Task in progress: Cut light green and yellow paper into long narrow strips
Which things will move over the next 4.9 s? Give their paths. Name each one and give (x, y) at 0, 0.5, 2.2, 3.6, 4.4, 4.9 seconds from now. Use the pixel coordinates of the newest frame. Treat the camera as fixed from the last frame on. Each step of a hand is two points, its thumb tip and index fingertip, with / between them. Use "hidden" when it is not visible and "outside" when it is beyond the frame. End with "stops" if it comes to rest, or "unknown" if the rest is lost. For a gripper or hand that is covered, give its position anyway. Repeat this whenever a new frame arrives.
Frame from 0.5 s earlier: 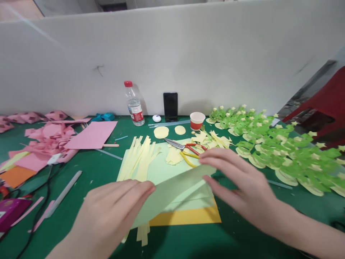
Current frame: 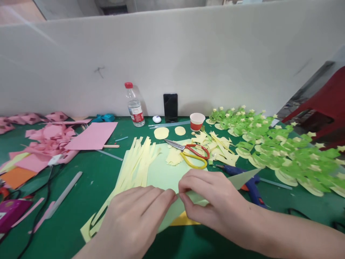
light green paper sheet: (178, 205) (170, 192) (239, 194) (187, 177) (187, 174) (193, 168)
left hand: (166, 204)/(172, 198) (151, 196)/(156, 191) (136, 156)/(135, 155) (170, 145)/(164, 158) (172, 161)/(166, 167) (130, 138)/(143, 134)
right hand: (185, 188)/(183, 200) (237, 163)/(235, 170) (242, 167)/(231, 180) (199, 163)/(198, 158) (187, 152)/(179, 145) (234, 133)/(225, 132)

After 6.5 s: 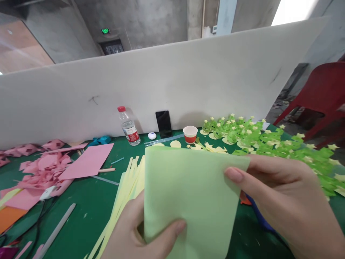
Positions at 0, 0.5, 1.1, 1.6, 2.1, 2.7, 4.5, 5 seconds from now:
light green paper sheet: (191, 216) (192, 215) (184, 211) (178, 223) outside outside outside outside
right hand: (219, 168)/(244, 202) (217, 168)/(230, 196) (220, 162)/(229, 185) (237, 146)/(234, 144) (198, 216)/(201, 230) (214, 192)/(218, 199) (214, 212)/(241, 222) unknown

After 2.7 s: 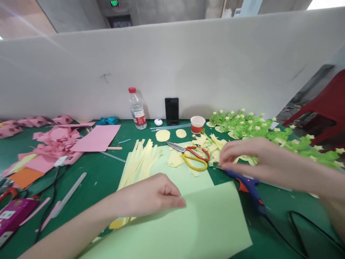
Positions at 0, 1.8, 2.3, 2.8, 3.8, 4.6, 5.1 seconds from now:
light green paper sheet: (181, 227) (190, 223) (200, 224) (216, 203) (224, 198) (212, 197) (205, 201)
left hand: (188, 203)/(161, 202) (186, 202)/(162, 203) (164, 208)/(141, 205) (156, 183)/(170, 168) (146, 167)/(147, 173) (169, 180)/(175, 188) (199, 202)/(207, 195)
right hand: (221, 171)/(223, 178) (218, 189)/(242, 198) unknown

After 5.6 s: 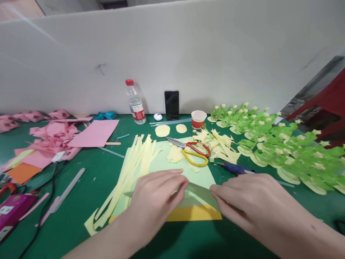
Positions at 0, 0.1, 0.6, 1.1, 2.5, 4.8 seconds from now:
light green paper sheet: (208, 196) (213, 194) (217, 194) (206, 193) (225, 187) (180, 197)
left hand: (186, 184)/(188, 189) (172, 177)/(175, 181) (182, 179)/(184, 171) (184, 181)/(188, 187) (146, 157)/(147, 162) (175, 189)/(172, 199)
right hand: (219, 191)/(227, 212) (223, 187)/(234, 209) (226, 187)/(237, 210) (217, 188)/(227, 207) (241, 183)/(240, 192) (188, 181)/(184, 188)

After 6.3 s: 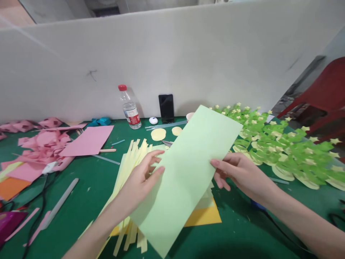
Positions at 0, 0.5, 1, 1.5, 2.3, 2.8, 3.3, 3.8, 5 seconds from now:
light green paper sheet: (186, 173) (193, 178) (197, 154) (196, 175) (206, 170) (203, 174) (208, 185) (212, 216) (194, 225)
left hand: (165, 164)/(165, 156) (184, 165)/(187, 161) (161, 150)/(159, 165) (151, 128)/(141, 96) (178, 142)/(191, 137) (196, 116)/(196, 85) (209, 138)/(208, 114) (220, 168)/(240, 162) (190, 205)/(174, 225)
right hand: (206, 166)/(217, 182) (201, 170)/(195, 169) (226, 157)/(214, 150) (214, 157)/(212, 158) (219, 152)/(218, 160) (217, 150)/(204, 143) (210, 166)/(202, 157) (213, 143)/(209, 142) (192, 195)/(189, 208)

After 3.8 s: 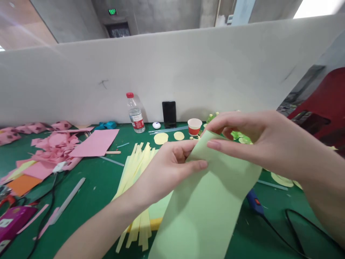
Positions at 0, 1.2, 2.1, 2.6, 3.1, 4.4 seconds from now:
light green paper sheet: (205, 201) (192, 219) (172, 215) (178, 218) (207, 196) (207, 197)
left hand: (214, 165)/(228, 159) (189, 201)/(174, 220) unknown
right hand: (206, 143)/(204, 143) (191, 193)/(188, 204) (236, 168)/(238, 175) (210, 190)/(205, 176) (215, 186)/(220, 205) (213, 177)/(210, 189)

